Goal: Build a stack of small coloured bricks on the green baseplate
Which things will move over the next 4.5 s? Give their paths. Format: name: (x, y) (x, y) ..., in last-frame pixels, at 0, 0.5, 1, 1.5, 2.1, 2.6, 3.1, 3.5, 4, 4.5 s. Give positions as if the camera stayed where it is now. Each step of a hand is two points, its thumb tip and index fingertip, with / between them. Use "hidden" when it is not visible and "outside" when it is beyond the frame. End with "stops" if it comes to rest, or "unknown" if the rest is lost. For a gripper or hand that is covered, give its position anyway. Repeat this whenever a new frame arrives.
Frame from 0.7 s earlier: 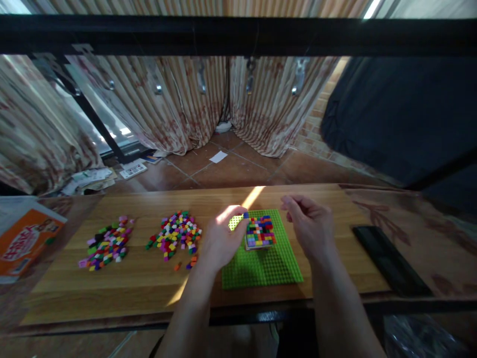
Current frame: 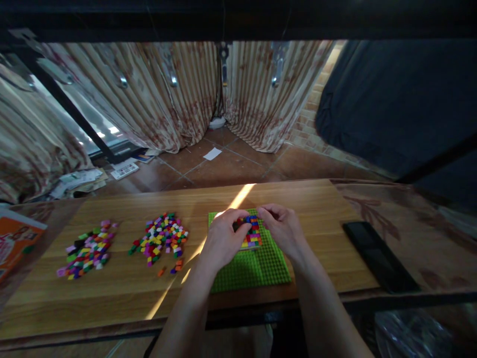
left hand: (249, 225)/(253, 218) (246, 220)/(251, 216) (248, 219)/(254, 216) (249, 220)/(253, 217) (162, 229)/(168, 226) (146, 258)/(155, 254) (147, 257)/(158, 246) (155, 253)/(160, 249) (168, 239)/(167, 239) (201, 238)/(202, 236)
right hand: (259, 210)/(254, 216) (257, 211)/(253, 216) (249, 216)/(249, 219) (249, 217)/(250, 219) (254, 210)/(256, 213) (252, 212)/(253, 213) unknown

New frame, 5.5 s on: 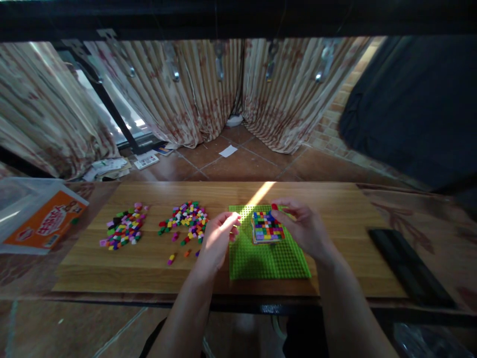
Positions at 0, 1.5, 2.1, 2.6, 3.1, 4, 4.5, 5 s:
small red brick: (274, 207) (268, 211) (269, 212) (266, 212) (263, 212) hidden hidden hidden
left hand: (241, 217)/(241, 222) (263, 211)/(266, 214) (266, 211)/(267, 213) (266, 210)/(268, 213) (247, 197)/(252, 203) (252, 207)/(258, 211) (245, 222)/(244, 235) (184, 228)/(190, 224)
right hand: (273, 212)/(271, 208) (271, 216)/(265, 211) (271, 210)/(265, 211) (270, 209)/(265, 210) (283, 199)/(276, 201) (254, 215)/(250, 216) (251, 227)/(247, 227) (210, 241)/(209, 245)

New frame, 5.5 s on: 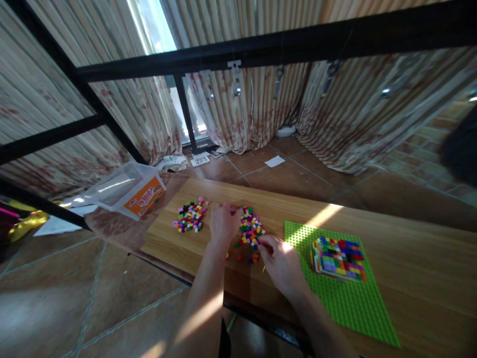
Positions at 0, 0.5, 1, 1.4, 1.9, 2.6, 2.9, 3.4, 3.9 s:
small lilac brick: hidden hidden (259, 207) (305, 227) (381, 226) (334, 234) stops
left hand: (239, 210)/(234, 206) (238, 211)/(239, 211) (261, 210)/(260, 210) (306, 226)/(307, 226) (315, 225)/(313, 222) (335, 232)/(338, 238) stops
right hand: (262, 245)/(257, 243) (268, 245)/(262, 245) (281, 237)/(273, 233) (316, 234)/(308, 227) (385, 231)/(375, 229) (341, 238)/(330, 237) stops

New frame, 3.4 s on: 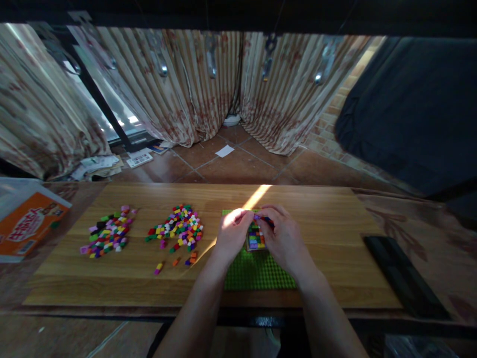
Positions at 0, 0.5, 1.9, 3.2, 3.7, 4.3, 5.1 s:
left hand: (254, 214)/(257, 219) (254, 214)/(258, 221) (256, 216)/(259, 223) (230, 206)/(236, 208) (171, 214)/(176, 207) (175, 215)/(180, 210) (176, 220)/(180, 216)
right hand: (261, 218)/(254, 219) (263, 221)/(254, 218) (263, 216)/(257, 216) (273, 207)/(268, 207) (273, 208)/(271, 208) (271, 211)/(268, 210) (270, 211)/(267, 211)

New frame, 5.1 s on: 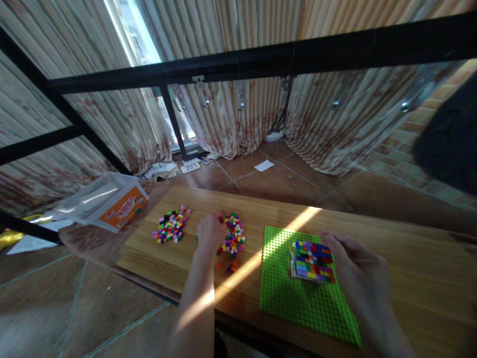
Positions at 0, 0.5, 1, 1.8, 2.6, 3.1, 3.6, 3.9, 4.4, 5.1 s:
small purple brick: hidden hidden hidden (288, 239) (267, 244) (248, 249) (239, 248) hidden hidden hidden
left hand: (222, 224)/(225, 221) (222, 224)/(227, 220) (227, 225)/(231, 219) (286, 245)/(284, 236) (268, 243)/(264, 243) (248, 247)/(246, 253) (233, 246)/(242, 246) (239, 246)/(246, 243) (247, 246)/(250, 244) (239, 240)/(242, 238)
right hand: (326, 237)/(320, 236) (325, 237)/(319, 236) (324, 236)/(319, 236) (297, 243)/(291, 235) (271, 243)/(269, 241) (249, 248)/(246, 250) (247, 256)/(241, 249) (245, 250)/(242, 243) (247, 246)/(245, 248) (247, 252)/(243, 250)

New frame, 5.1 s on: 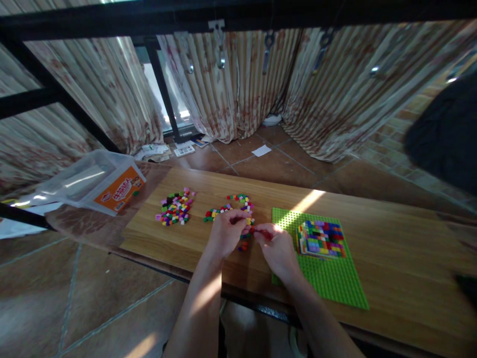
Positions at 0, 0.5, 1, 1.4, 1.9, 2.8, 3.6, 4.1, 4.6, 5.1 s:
small yellow brick: hidden (271, 221) (309, 217) (317, 220) (319, 220) hidden hidden hidden hidden (317, 221)
small pinkish-red brick: hidden hidden hidden hidden hidden hidden hidden hidden (198, 194) (290, 213)
left hand: (251, 221)/(254, 218) (276, 227)/(272, 219) (306, 223)/(309, 216) (316, 224)/(313, 218) (321, 225)/(317, 218) (316, 225)/(318, 217) (206, 219)/(211, 213) (209, 214)/(210, 215) (207, 205)/(208, 206) (294, 218)/(289, 214)
right hand: (258, 232)/(253, 230) (301, 221)/(292, 217) (378, 211)/(371, 209) (370, 214)/(364, 212) (347, 217)/(339, 214) (322, 222)/(312, 221) (343, 215)/(343, 211) (338, 214)/(335, 210) (342, 213)/(340, 210) (348, 212)/(342, 209)

